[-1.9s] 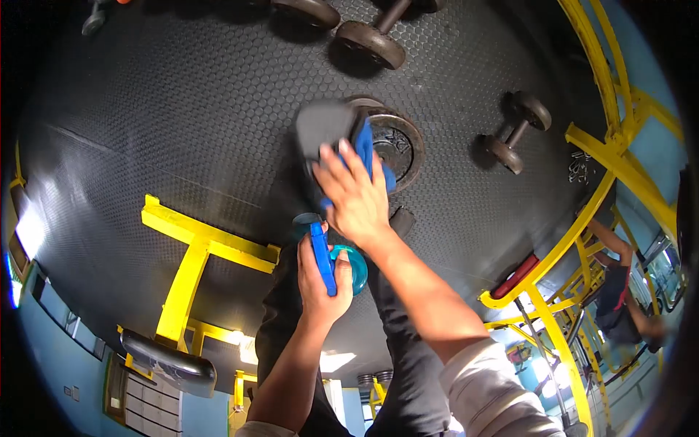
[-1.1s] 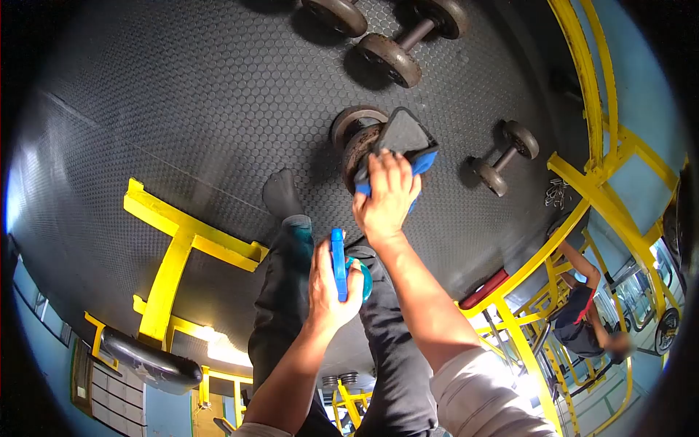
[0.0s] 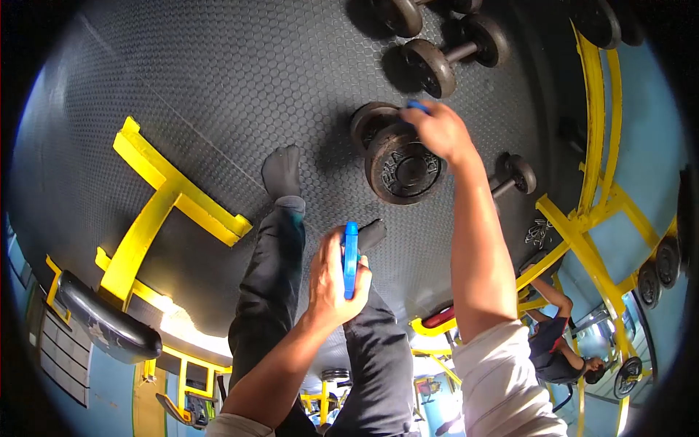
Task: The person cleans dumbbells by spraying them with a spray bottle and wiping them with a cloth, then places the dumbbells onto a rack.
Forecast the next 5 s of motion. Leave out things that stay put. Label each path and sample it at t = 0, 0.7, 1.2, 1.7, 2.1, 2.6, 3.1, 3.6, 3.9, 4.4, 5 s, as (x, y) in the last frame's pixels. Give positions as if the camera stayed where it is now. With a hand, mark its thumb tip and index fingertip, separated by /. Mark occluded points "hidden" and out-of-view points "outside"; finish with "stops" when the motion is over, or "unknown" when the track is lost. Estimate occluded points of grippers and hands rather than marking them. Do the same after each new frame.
blue spray bottle: (352, 260) (340, 258) (344, 254) (340, 249) (299, 186) (299, 102) stops
blue and grey cloth: (417, 108) (361, 232) (367, 204) (453, 149) (472, 130) (430, 141) (400, 204) (351, 199) (358, 194) (338, 164) (322, 154)
large dark iron dumbbell: (395, 155) (395, 155) (395, 155) (395, 155) (395, 155) (388, 154) (368, 172) (347, 186) (351, 189) (368, 182) (344, 180)
left hand: (362, 266)/(344, 230) (350, 260)/(333, 225) (365, 249)/(346, 214) (350, 242)/(336, 206) (308, 175)/(278, 143) (305, 115)/(297, 91) (330, 175)/(333, 192) (306, 201)/(318, 194) (327, 204)/(309, 197) (339, 183)/(320, 176) (347, 171)/(315, 162)
right hand: (409, 115)/(409, 119) (358, 221)/(348, 216) (404, 195)/(397, 174) (462, 129)/(449, 136) (479, 111)/(472, 115) (407, 171)/(412, 139) (377, 220)/(385, 195) (347, 215)/(340, 203) (355, 198)/(348, 188) (339, 172)/(328, 170) (329, 174)/(317, 169)

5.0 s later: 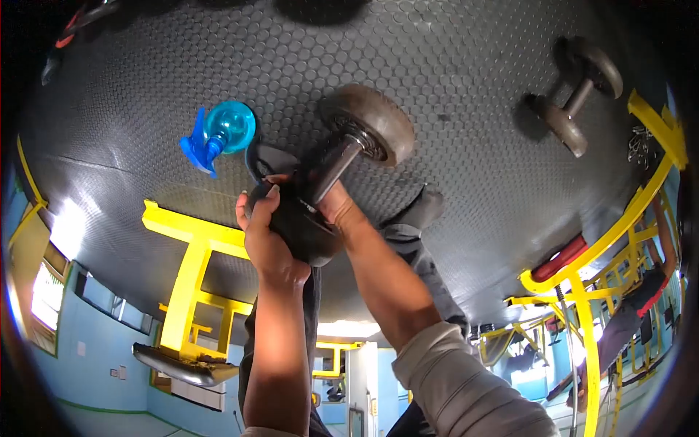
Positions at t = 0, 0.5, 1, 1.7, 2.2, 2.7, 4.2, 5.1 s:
blue and grey cloth: (278, 164) (335, 155) (365, 107) (406, 162) (415, 150) (326, 65) (413, 123) (413, 153)
large dark iron dumbbell: (333, 173) (336, 175) (328, 185) (336, 164) (335, 167) (321, 176) (351, 194) (363, 198)
left hand: (270, 198)/(256, 189) (292, 199)/(258, 198) (293, 189)/(249, 193) (311, 180)/(256, 185) (311, 183)/(250, 187) (314, 186)/(247, 188) (326, 237)/(293, 232) (367, 160)/(360, 159)
right hand: (300, 181)/(280, 184) (362, 134)/(347, 134) (375, 160)/(342, 128) (356, 176)/(346, 151) (422, 175)/(418, 139) (341, 131)/(338, 124) (413, 123)/(417, 124) (402, 166)/(401, 157)

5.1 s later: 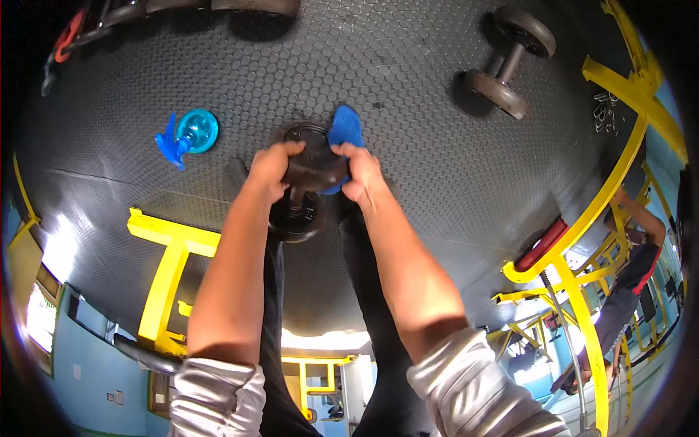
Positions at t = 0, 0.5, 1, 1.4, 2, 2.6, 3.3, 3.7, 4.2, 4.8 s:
blue and grey cloth: (344, 135) (409, 145) (251, 115) (346, 217) (301, 168) (341, 148) (310, 130) (285, 217) (393, 127) (284, 88)
large dark iron dumbbell: (305, 180) (330, 138) (335, 127) stops
left hand: (299, 142)/(298, 145) (312, 144)/(309, 134) (224, 132)/(233, 127) (221, 232)/(239, 220) (224, 217)/(261, 190) (256, 222)/(270, 192) (263, 218)/(269, 190) (239, 207)/(255, 188) (248, 205)/(263, 188) (218, 201)/(235, 189)
right hand: (333, 146)/(336, 141) (405, 152)/(383, 130) (240, 127)/(266, 122) (328, 267)/(331, 250) (302, 234)/(294, 207) (347, 164)/(348, 124) (316, 145)/(312, 121) (285, 253)/(281, 239) (425, 124)/(392, 103) (298, 77)/(317, 82)

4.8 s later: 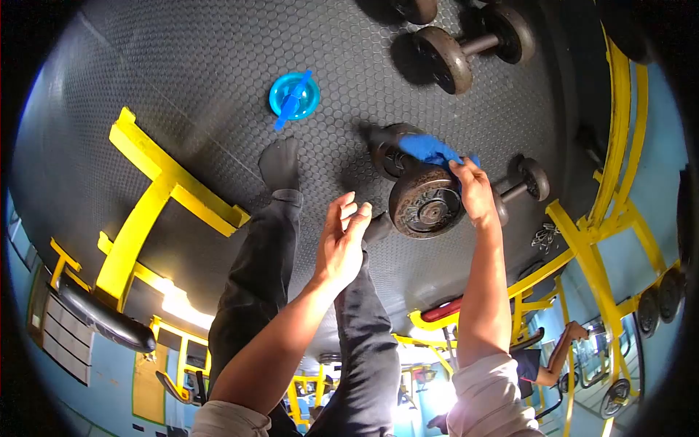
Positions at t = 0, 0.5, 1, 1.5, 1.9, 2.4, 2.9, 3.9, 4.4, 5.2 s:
blue and grey cloth: (429, 151) (378, 227) (394, 196) (419, 157) (383, 186) (339, 288) (370, 253) (440, 179) (409, 187) (500, 346)
large dark iron dumbbell: (417, 186) (417, 186) (417, 186) (417, 186) (417, 186) (417, 186) (417, 186) (422, 183) (401, 185) (526, 306)
left hand: (366, 209)/(350, 194) (330, 198)/(314, 187) (296, 187)/(273, 172) (273, 167)/(255, 156) (286, 170)/(276, 162) (306, 169)/(292, 164) (395, 289)/(384, 248) (448, 209)/(432, 172) (412, 222)/(396, 178) (482, 393)/(483, 350)
right hand: (456, 163)/(449, 165) (345, 266)/(352, 256) (395, 176)/(405, 165) (415, 174)/(415, 163) (397, 184)/(406, 179) (325, 279)/(329, 279) (378, 280)/(375, 255) (434, 178)/(426, 182) (401, 168)/(387, 177) (521, 285)/(524, 288)

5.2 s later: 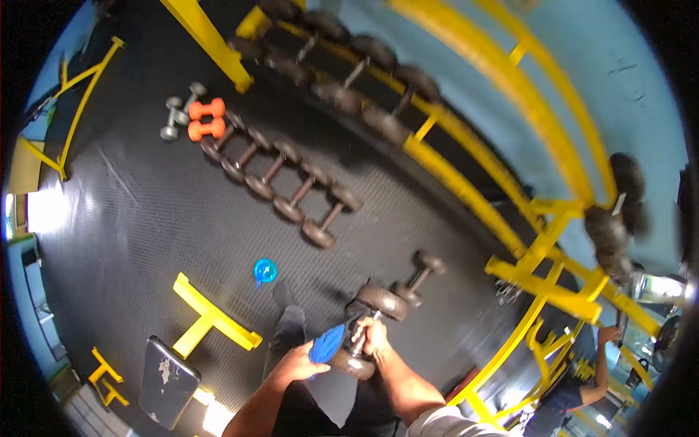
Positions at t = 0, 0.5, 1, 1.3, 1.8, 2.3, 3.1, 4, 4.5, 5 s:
blue and grey cloth: (328, 343) (257, 308) (183, 212) (291, 49) outside outside (333, 91) (475, 373) (415, 367) (370, 338)
large dark iron dumbbell: (366, 332) (448, 323) (503, 187) (502, 48) outside (465, 1) outside stops
left hand: (328, 369)/(322, 346) (279, 358)/(262, 315) (196, 250)/(194, 210) (320, 82)/(290, 57) outside outside (371, 125)/(353, 90) (474, 392)/(478, 365) (418, 387)/(412, 363) (377, 351)/(365, 343)
right hand: (359, 322)/(362, 324) (448, 309)/(450, 312) (502, 159)/(509, 170) (498, 31)/(502, 34) outside outside (577, 142)/(575, 149) (476, 406)/(476, 400) (453, 382)/(457, 378) (411, 278)/(421, 282)

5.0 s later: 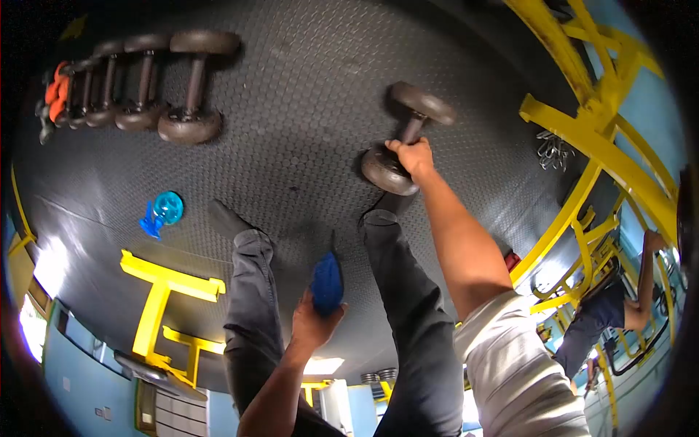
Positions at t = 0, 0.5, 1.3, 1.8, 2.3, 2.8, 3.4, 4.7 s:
blue spray bottle: (164, 211) (164, 211) (164, 211) (164, 211) (165, 212) (158, 208) (179, 346) (234, 288)
blue and grey cloth: (328, 282) (232, 241) (217, 244) (222, 252) (293, 159) (289, 178) (385, 225) (403, 250)
smaller dark iron dumbbell: (408, 137) (380, 161) (290, 169) (284, 174) stops
left hand: (344, 308)/(321, 291) (254, 257)/(242, 244) (234, 266)/(220, 245) (218, 318)/(213, 275) (183, 214)/(170, 209) (160, 199)/(146, 208) (185, 357)/(159, 354) (253, 277)/(251, 258)
right hand: (389, 142)/(413, 143) (367, 169)/(369, 174) (294, 147)/(301, 156) (226, 285)/(239, 260) (285, 170)/(310, 146) (279, 189)/(315, 165) (392, 230)/(405, 211) (415, 246)/(423, 233)

